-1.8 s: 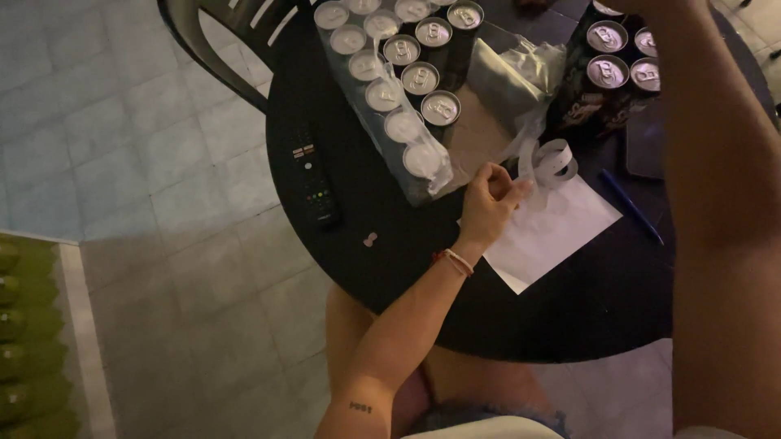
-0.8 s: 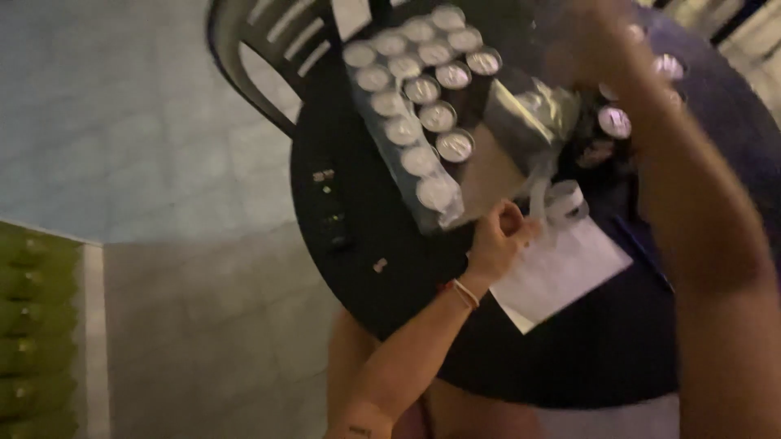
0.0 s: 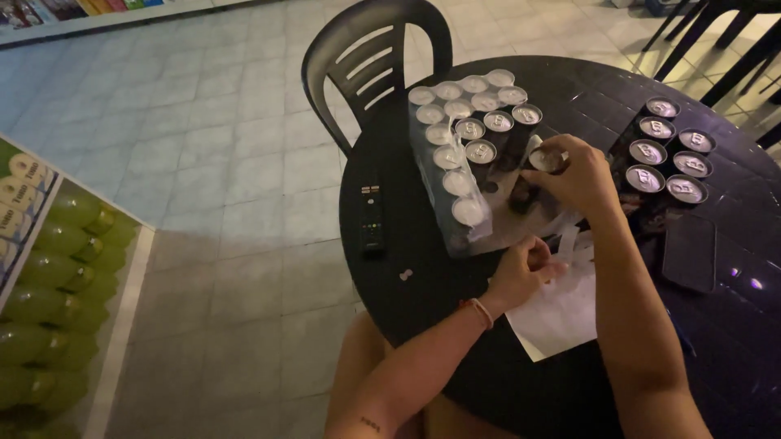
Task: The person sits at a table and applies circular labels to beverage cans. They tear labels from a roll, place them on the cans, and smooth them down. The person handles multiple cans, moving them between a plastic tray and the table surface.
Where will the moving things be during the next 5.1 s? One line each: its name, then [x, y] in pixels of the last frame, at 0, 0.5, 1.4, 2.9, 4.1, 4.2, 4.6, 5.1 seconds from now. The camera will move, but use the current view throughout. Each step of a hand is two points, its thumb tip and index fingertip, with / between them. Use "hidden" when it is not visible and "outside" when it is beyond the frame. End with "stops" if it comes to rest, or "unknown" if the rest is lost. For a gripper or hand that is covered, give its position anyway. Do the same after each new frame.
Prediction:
curled white label strip: [572, 245] [574, 249] [577, 247] [575, 250] [564, 269] [563, 269] [564, 274] [569, 257]
left hand: [563, 269]/[549, 261] [565, 273]/[550, 264] [567, 271]/[551, 264] [562, 264]/[533, 258] [563, 263]/[538, 261] [564, 264]/[537, 263] [566, 270]/[543, 264] [564, 268]/[545, 266]
right hand: [525, 180]/[542, 151] [531, 183]/[521, 152] [529, 180]/[515, 156] [560, 275]/[564, 264] [538, 198]/[539, 196] [535, 195]/[536, 194] [531, 189]/[538, 193] [524, 190]/[548, 156]

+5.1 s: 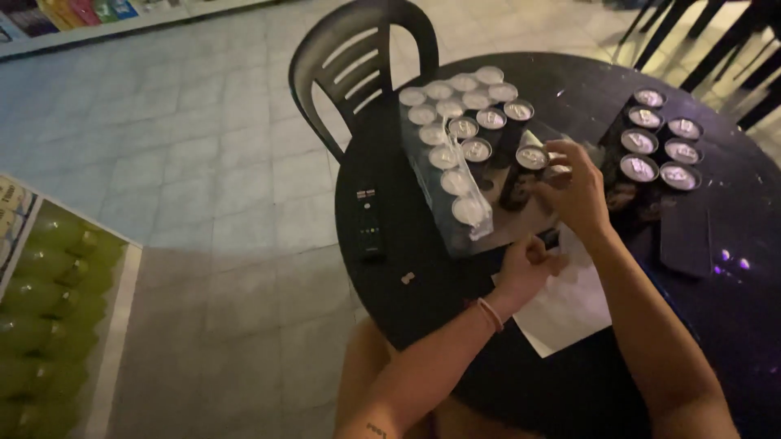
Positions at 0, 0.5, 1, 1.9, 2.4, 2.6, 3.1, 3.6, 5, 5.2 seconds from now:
right hand: [522, 184]/[544, 148] [527, 187]/[526, 156] [539, 181]/[529, 154] [525, 188]/[529, 162] [520, 192]/[529, 163] [518, 193]/[531, 168] [518, 192]/[534, 167] [518, 190]/[537, 164] stops

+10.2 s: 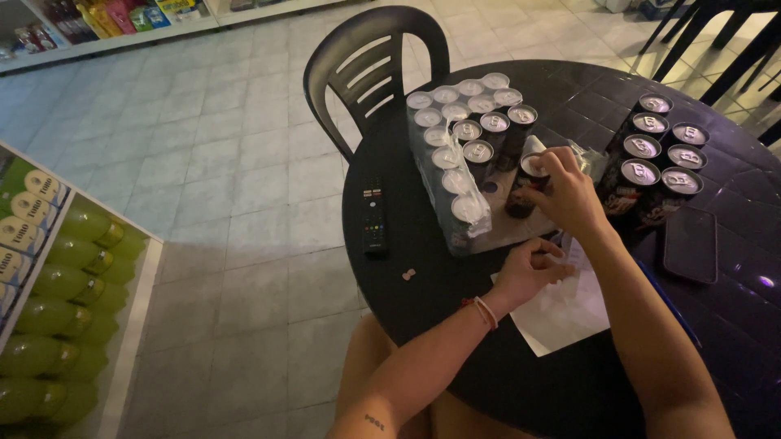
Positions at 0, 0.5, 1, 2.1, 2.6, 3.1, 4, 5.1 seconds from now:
black beverage can: [526, 188] [561, 166] [748, 106] [689, 120] [689, 120] [689, 120] [689, 120] hidden
black beverage can: [477, 163] [477, 163] [477, 163] [477, 163] [477, 163] [477, 163] [522, 183] [530, 182]
curled white label strip: [571, 249] [583, 248] [591, 245] [590, 248] [584, 248] [574, 252] [581, 255] [577, 250]
right hand: [518, 193]/[538, 167] [560, 175]/[589, 139] [743, 112]/[771, 105] [668, 192]/[678, 172] [753, 253]/[780, 251] [523, 180]/[518, 149] [536, 186]/[510, 160] [560, 186]/[556, 159]

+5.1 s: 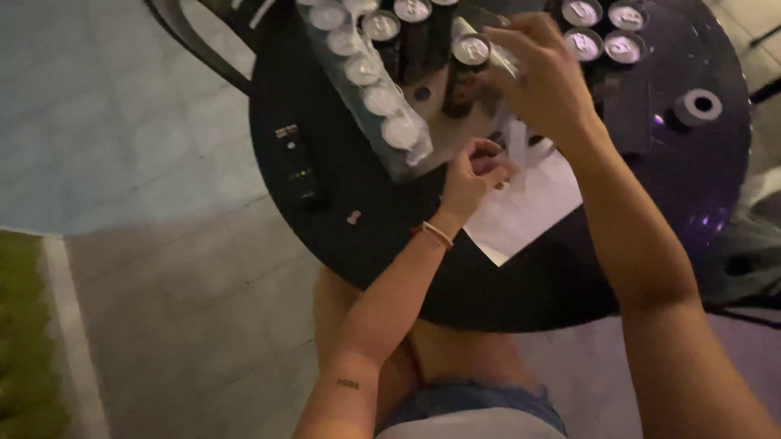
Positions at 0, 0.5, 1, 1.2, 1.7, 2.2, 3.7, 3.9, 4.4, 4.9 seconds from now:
curled white label strip: [521, 144] [520, 139] [518, 140] [516, 140] [516, 142] [515, 142] [510, 157] [509, 147] [510, 142] [510, 141]
left hand: [511, 171]/[496, 152] [501, 156]/[473, 164] [501, 159]/[473, 167] [500, 161]/[473, 168] [502, 159]/[473, 168] [503, 158]/[474, 166] stops
right hand: [498, 74]/[490, 39] [501, 172]/[509, 150] [503, 170]/[511, 159] [505, 167]/[510, 163] [506, 169]/[514, 165] [507, 167]/[510, 172] [464, 74]/[492, 71] [461, 80]/[475, 38] [468, 80]/[472, 46] [463, 81]/[474, 55]

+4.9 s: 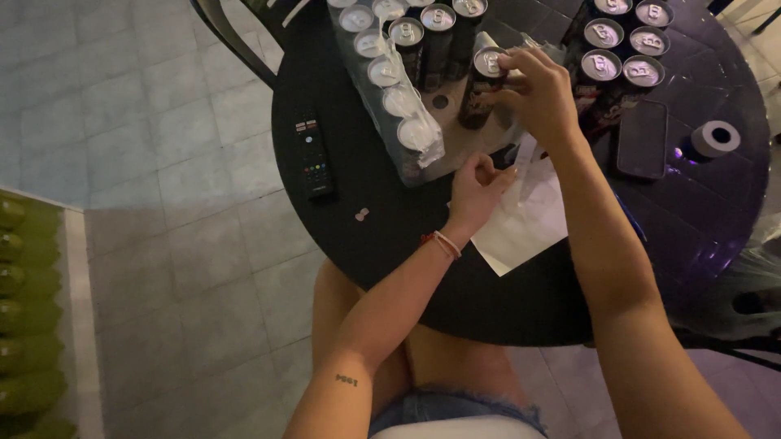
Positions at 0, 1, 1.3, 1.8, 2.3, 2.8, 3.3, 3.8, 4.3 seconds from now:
black beverage can: [482, 89] outside outside [685, 13] [689, 7] [689, 7] [689, 7] [689, 7] hidden
black beverage can: [400, 102] [400, 102] [400, 102] [400, 102] [400, 102] [403, 103] [452, 101] [482, 96] [486, 96]
curled white label strip: [526, 155] [541, 159] [541, 154] [542, 158] [556, 151] [551, 155] [529, 166] stops
left hand: [513, 172]/[493, 176] [523, 176]/[504, 178] [524, 176]/[510, 179] [524, 177]/[509, 177] [518, 181]/[506, 177] [512, 185]/[508, 172] [523, 181]/[506, 180] [522, 181]/[505, 179] [519, 176]/[498, 173]
right hand: [485, 93]/[498, 68] outside [710, 0]/outside [666, 13]/outside [445, 93]/[414, 85] [427, 109]/[415, 103] [448, 117]/[460, 86] [472, 85]/[492, 56] [522, 108]/[530, 109]

